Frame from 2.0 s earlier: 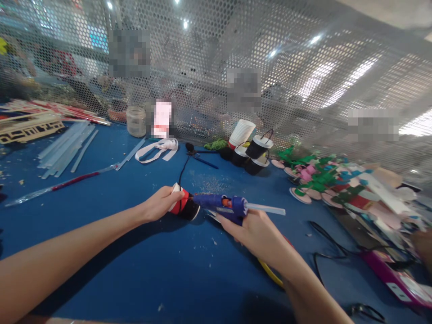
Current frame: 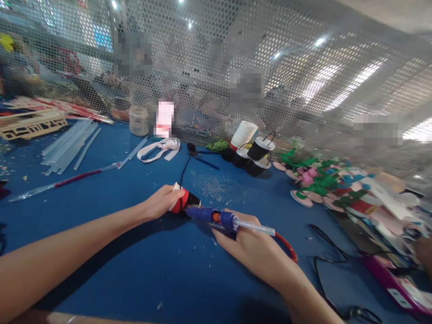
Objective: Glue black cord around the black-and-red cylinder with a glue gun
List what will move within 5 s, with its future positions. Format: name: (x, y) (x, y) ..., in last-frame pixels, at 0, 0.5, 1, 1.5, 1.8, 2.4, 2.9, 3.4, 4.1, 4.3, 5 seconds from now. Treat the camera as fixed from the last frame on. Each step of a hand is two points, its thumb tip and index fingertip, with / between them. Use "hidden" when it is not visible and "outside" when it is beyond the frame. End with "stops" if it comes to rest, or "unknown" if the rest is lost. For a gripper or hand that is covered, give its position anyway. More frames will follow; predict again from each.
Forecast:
black-and-red wrapped paper cup: (184, 201) (187, 204) (187, 204) (185, 204) (186, 205) (185, 201) (188, 206) (189, 207) (194, 212) stops
blue hot glue gun: (215, 218) (224, 203) (222, 199) (222, 208) (230, 197) (230, 174) (232, 181) stops
black cord: (185, 169) (185, 169) (185, 169) (185, 169) (185, 169) (185, 169) (187, 170) (204, 171) (200, 173) (198, 173) (193, 171)
left hand: (186, 192)/(187, 204) (187, 193)/(182, 207) (186, 195)/(183, 208) (186, 194)/(182, 207) (185, 193)/(180, 207) (184, 192)/(185, 208) (187, 200)/(178, 213) (188, 194)/(181, 206) (192, 201)/(183, 215) (192, 202)/(182, 218) (191, 205)/(179, 220)
right hand: (222, 225)/(222, 235) (221, 215)/(231, 229) (221, 210)/(231, 226) (221, 219)/(229, 233) (223, 211)/(230, 222) (225, 177)/(229, 185) (189, 181)/(188, 197) (202, 175)/(203, 183) (202, 176)/(203, 187) (199, 179)/(201, 190) (191, 187)/(197, 197)

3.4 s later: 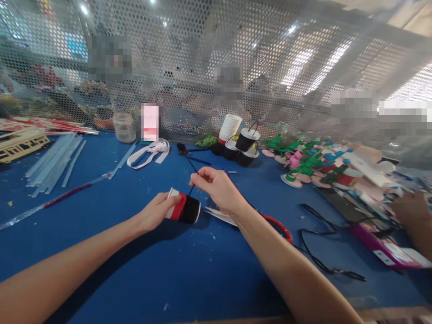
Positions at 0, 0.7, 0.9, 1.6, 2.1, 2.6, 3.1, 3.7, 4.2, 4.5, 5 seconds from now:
black-and-red wrapped paper cup: (184, 208) (189, 212) (189, 213) (189, 211) (183, 200) (176, 205) (173, 205) (170, 204) (169, 207) (168, 205) (169, 203)
blue hot glue gun: (222, 177) (222, 177) (222, 177) (222, 177) (222, 177) (222, 177) (217, 176) (219, 193) (203, 211) (200, 214) (198, 222)
black cord: (194, 171) (191, 174) (189, 173) (184, 172) (182, 169) (175, 172) stops
left hand: (181, 196)/(176, 208) (186, 202)/(179, 216) (186, 203)/(178, 220) (184, 206)/(175, 223) (179, 203)/(180, 215) (183, 188)/(181, 198) (172, 195)/(173, 204) (168, 195)/(165, 205) (169, 195)/(167, 203) (170, 194)/(167, 203) (169, 193)/(171, 202)
right hand: (191, 176)/(193, 183) (192, 176)/(195, 186) (190, 179)/(193, 189) (184, 188)/(191, 197) (193, 178)/(183, 192) (181, 210)/(180, 190) (218, 174)/(219, 170) (212, 202)/(212, 202) (200, 217)/(205, 226) (198, 219)/(201, 223) (200, 224)/(200, 229)

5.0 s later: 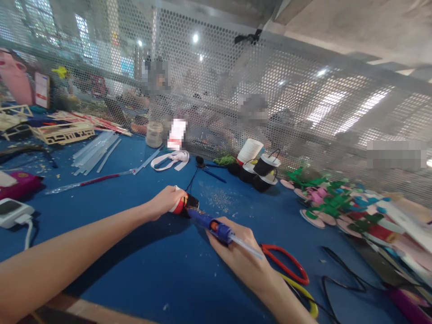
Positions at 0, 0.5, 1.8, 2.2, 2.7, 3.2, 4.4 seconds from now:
blue hot glue gun: (212, 225) (212, 226) (224, 216) (223, 218) (215, 225) (214, 226) (231, 212)
left hand: (187, 194)/(187, 202) (187, 195)/(187, 203) (187, 200)/(182, 209) (189, 200)/(185, 208) (188, 196)/(188, 205) (188, 196)/(187, 204) (189, 205)/(180, 213)
right hand: (212, 229)/(212, 235) (214, 231)/(214, 238) (218, 220)/(222, 231) (218, 224)/(221, 233) (215, 231)/(219, 240) (216, 231)/(218, 241) (221, 220)/(228, 233)

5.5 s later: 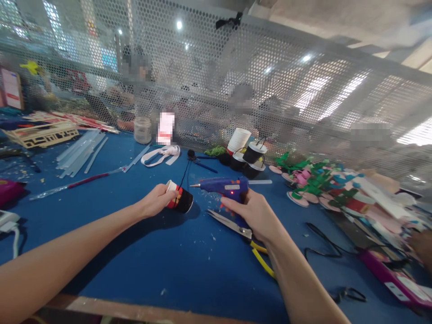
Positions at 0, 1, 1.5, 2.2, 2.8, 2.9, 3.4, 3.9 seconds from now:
black-and-red wrapped paper cup: (180, 198) (185, 206) (183, 208) (190, 208) (188, 207) (184, 201) (186, 195) (185, 198)
black cord: (186, 172) (191, 174) (201, 175) (197, 174) (194, 172) (192, 172) (187, 170) (187, 170)
left hand: (179, 192)/(175, 200) (184, 199)/(182, 206) (187, 198)/(187, 202) (188, 206)/(184, 213) (186, 203)/(182, 211) (183, 195)/(183, 202) (183, 195)/(188, 192) (183, 200)/(187, 198)
right hand: (222, 197)/(225, 198) (184, 181)/(185, 187) (198, 175)/(198, 185) (192, 181)/(193, 191) (190, 182)/(190, 192) (195, 176)/(189, 187) (190, 201)/(192, 187) (188, 207)/(193, 190)

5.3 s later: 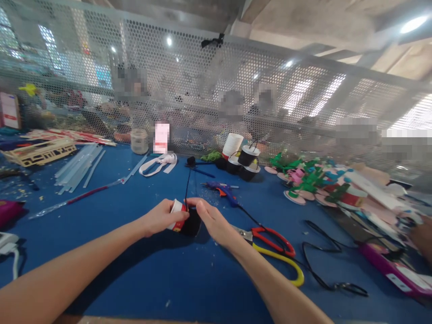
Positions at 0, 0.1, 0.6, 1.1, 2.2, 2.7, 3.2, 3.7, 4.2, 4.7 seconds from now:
black-and-red wrapped paper cup: (186, 220) (187, 224) (184, 215) (180, 211) (178, 211) (178, 210) (179, 213) stops
blue hot glue gun: (223, 191) (223, 191) (223, 191) (224, 176) (208, 218) (207, 223) (212, 218) (215, 213) stops
left hand: (190, 215)/(182, 220) (193, 218)/(182, 224) (188, 206)/(182, 215) (182, 202)/(179, 212) (180, 201)/(181, 210) (180, 201)/(180, 212) (181, 204)/(175, 213) (180, 205)/(173, 216) (181, 207)/(171, 217) (181, 208)/(172, 219)
right hand: (196, 202)/(184, 202) (196, 202)/(181, 202) (233, 180)/(232, 178) (225, 190)/(228, 183) (209, 225)/(217, 233) (210, 226)/(216, 235) (210, 223)/(218, 231) (214, 221)/(216, 230) (214, 223)/(220, 234) (215, 222)/(220, 231)

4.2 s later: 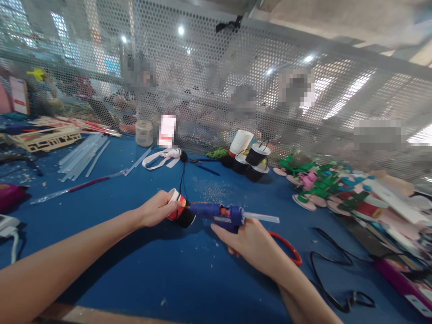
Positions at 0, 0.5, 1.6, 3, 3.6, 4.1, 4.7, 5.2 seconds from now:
blue hot glue gun: (220, 213) (220, 211) (210, 225) (220, 207) (221, 208) (221, 212) (221, 215) (219, 217)

